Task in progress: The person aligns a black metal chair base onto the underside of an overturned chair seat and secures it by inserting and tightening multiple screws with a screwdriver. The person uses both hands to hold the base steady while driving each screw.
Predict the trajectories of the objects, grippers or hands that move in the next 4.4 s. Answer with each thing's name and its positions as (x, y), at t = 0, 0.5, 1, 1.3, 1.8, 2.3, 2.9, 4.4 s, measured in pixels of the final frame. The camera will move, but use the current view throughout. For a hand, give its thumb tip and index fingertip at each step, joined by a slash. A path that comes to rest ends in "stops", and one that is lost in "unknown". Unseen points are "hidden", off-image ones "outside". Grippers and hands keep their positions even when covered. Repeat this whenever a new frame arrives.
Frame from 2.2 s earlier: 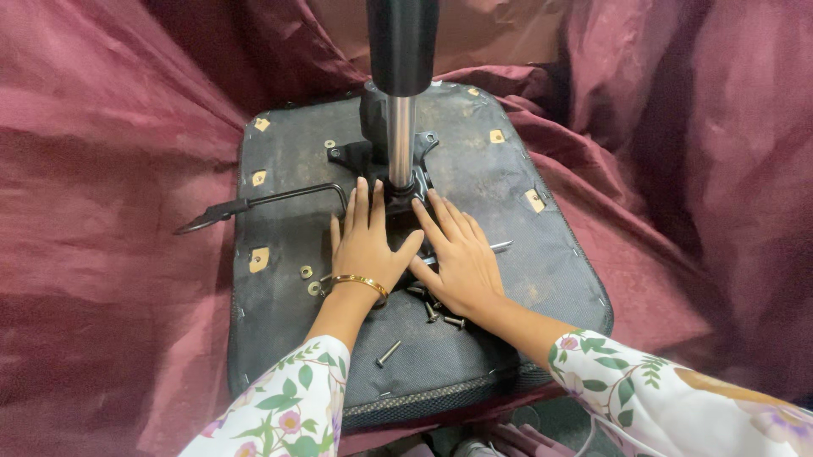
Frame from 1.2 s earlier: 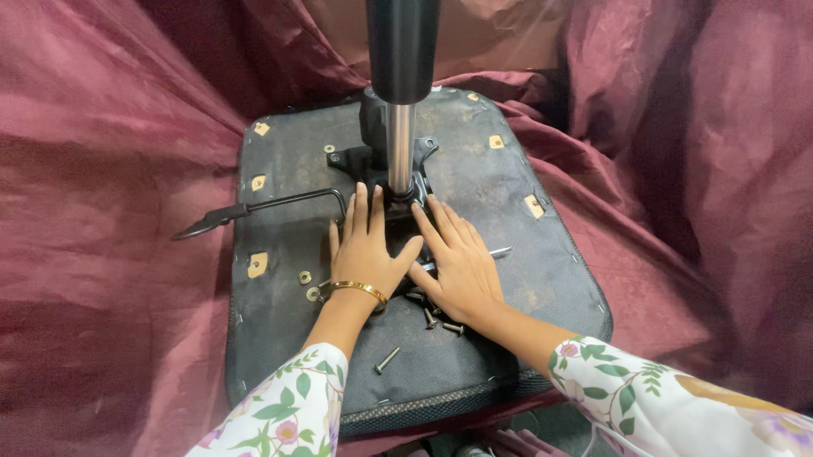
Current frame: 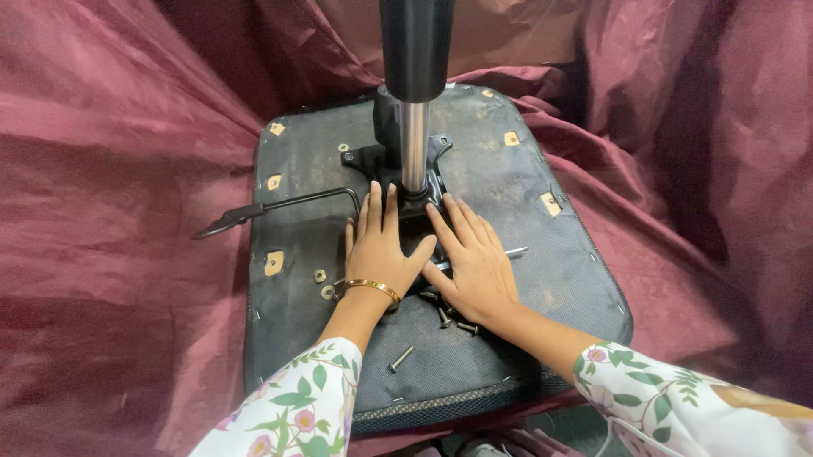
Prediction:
left hand: (433, 242)/(388, 187) (433, 241)/(388, 185) (433, 242)/(388, 186) (433, 242)/(388, 185) (433, 242)/(388, 186) (433, 240)/(389, 185) (434, 237)/(389, 185) (408, 288)/(346, 226)

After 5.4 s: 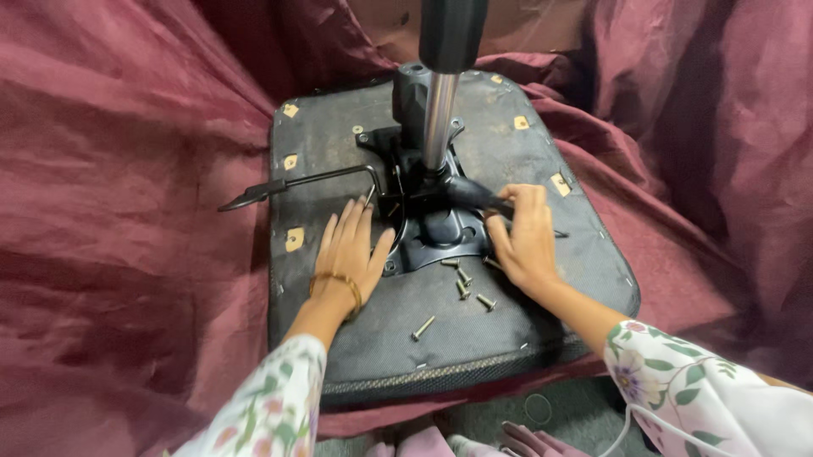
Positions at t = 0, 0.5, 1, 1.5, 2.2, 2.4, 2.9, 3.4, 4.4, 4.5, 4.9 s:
black-handled screwdriver: (493, 204) (517, 199) stops
left hand: (389, 234)/(366, 203) (402, 285)/(373, 235) (399, 276)/(375, 245) (394, 279)/(378, 245) (394, 275)/(376, 248) (395, 273)/(376, 246) (393, 281)/(378, 248) (392, 281)/(374, 251) (365, 241)/(371, 229) (375, 227)/(385, 227) (449, 209)/(461, 207)
right hand: (492, 215)/(505, 197) (513, 212)/(507, 184) (516, 244)/(494, 223) (511, 239)/(495, 224) (500, 237)/(497, 225) (501, 236)/(498, 224) (501, 235)/(496, 224) (512, 232)/(499, 222) (523, 225)/(502, 207) (517, 225)/(496, 213) (484, 192)/(469, 186)

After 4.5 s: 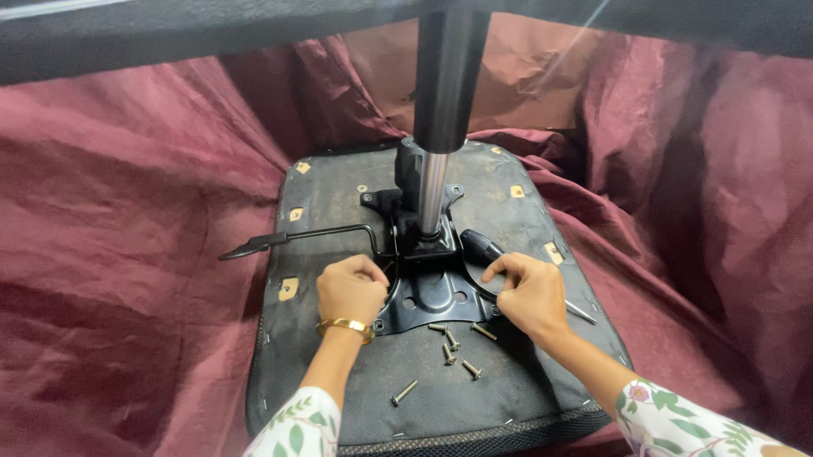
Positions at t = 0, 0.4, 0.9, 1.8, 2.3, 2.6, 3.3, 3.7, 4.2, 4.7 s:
left hand: (372, 282)/(381, 282) (441, 273)/(453, 271) (452, 214)/(483, 284) (410, 219)/(458, 270) (429, 227)/(477, 253) (414, 218)/(454, 234) (407, 215)/(471, 218) (430, 215)/(485, 229) (416, 219)/(489, 229) (425, 231)/(464, 248)
right hand: (511, 290)/(491, 277) (477, 257)/(463, 250) (484, 210)/(448, 279) (464, 224)/(456, 272) (467, 227)/(472, 291) (440, 256)/(427, 306) (470, 240)/(452, 286) (450, 257)/(447, 288) (476, 233)/(455, 279) (448, 246)/(438, 272)

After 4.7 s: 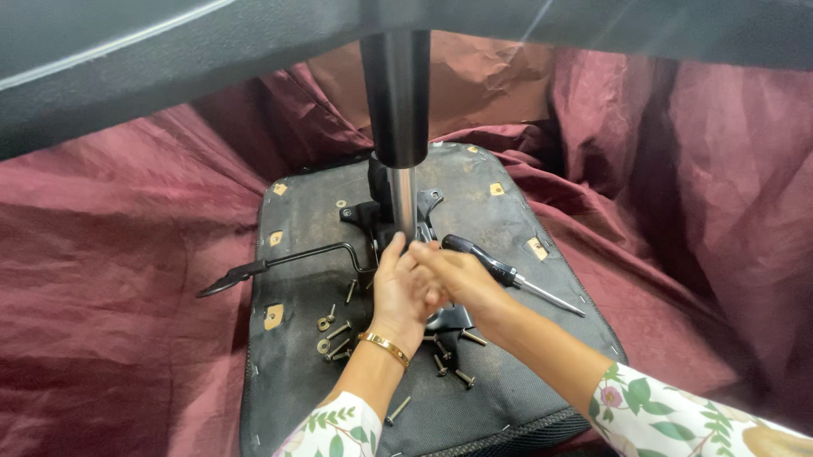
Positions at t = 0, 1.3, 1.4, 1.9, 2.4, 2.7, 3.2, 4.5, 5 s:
left hand: (396, 235)/(439, 247) (442, 256)/(462, 262) (419, 246)/(459, 256) (429, 242)/(479, 258) (451, 246)/(462, 288) (410, 248)/(497, 264) (469, 250)/(482, 272) (383, 303)/(357, 278) (379, 302)/(357, 275)
right hand: (420, 248)/(414, 274) (468, 208)/(398, 264) (461, 200)/(389, 252) (483, 179)/(389, 204) (468, 194)/(398, 229) (502, 178)/(422, 188) (512, 185)/(427, 196) (458, 289)/(468, 246) (455, 285)/(455, 256)

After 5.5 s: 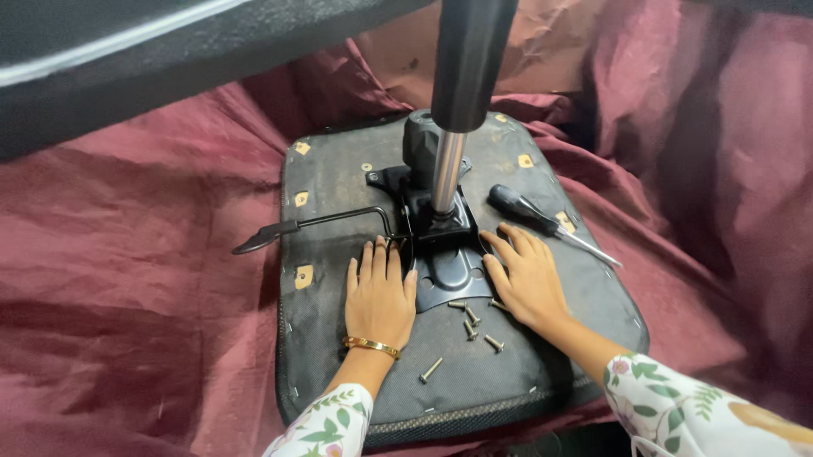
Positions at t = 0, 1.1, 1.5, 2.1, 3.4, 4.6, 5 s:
left hand: (413, 272)/(391, 245) (411, 272)/(389, 246) (411, 271)/(391, 246) (411, 272)/(387, 243) (384, 286)/(385, 276) (408, 310)/(389, 277) (408, 310)/(388, 276)
right hand: (487, 260)/(486, 233) (474, 291)/(487, 241) (475, 290)/(487, 239) (475, 293)/(487, 240) (511, 279)/(500, 262) stops

